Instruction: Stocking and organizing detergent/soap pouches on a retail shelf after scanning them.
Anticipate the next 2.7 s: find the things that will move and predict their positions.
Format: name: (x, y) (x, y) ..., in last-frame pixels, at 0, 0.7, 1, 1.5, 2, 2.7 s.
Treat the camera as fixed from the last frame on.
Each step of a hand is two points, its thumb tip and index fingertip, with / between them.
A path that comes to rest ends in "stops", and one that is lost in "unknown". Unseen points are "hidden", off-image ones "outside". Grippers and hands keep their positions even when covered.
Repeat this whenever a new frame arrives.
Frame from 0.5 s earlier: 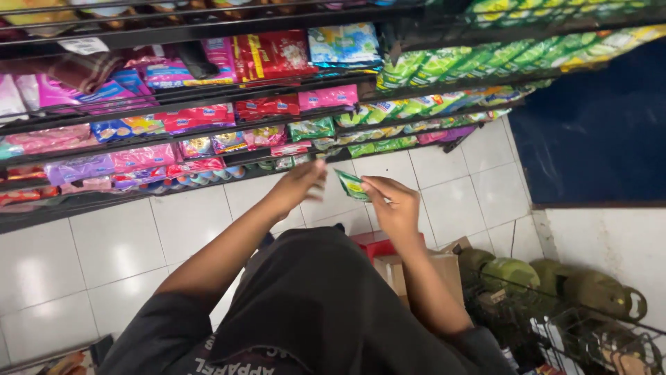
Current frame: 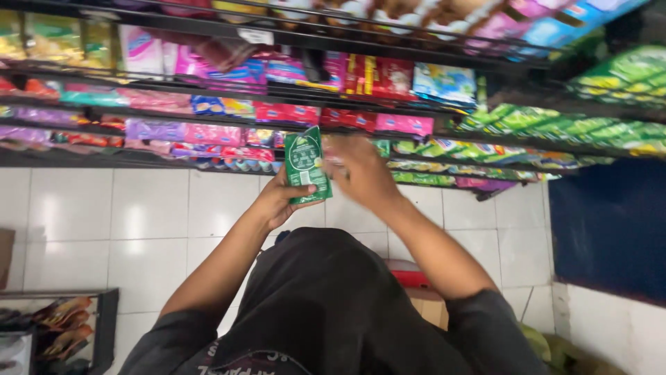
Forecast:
green soap pouch: (306, 167) (267, 162) (282, 161) (297, 167) (299, 170) (303, 170)
black barcode scanner: (314, 64) (325, 66) (366, 183) (320, 217) stops
left hand: (314, 191)/(311, 161) (276, 194)/(264, 152) (277, 175)/(281, 149) (295, 169)/(301, 154) (294, 161)/(304, 160) (294, 159)/(306, 158)
right hand: (329, 168)/(328, 144) (339, 96)/(358, 71) (341, 221)/(359, 178) (344, 236)/(336, 208) stops

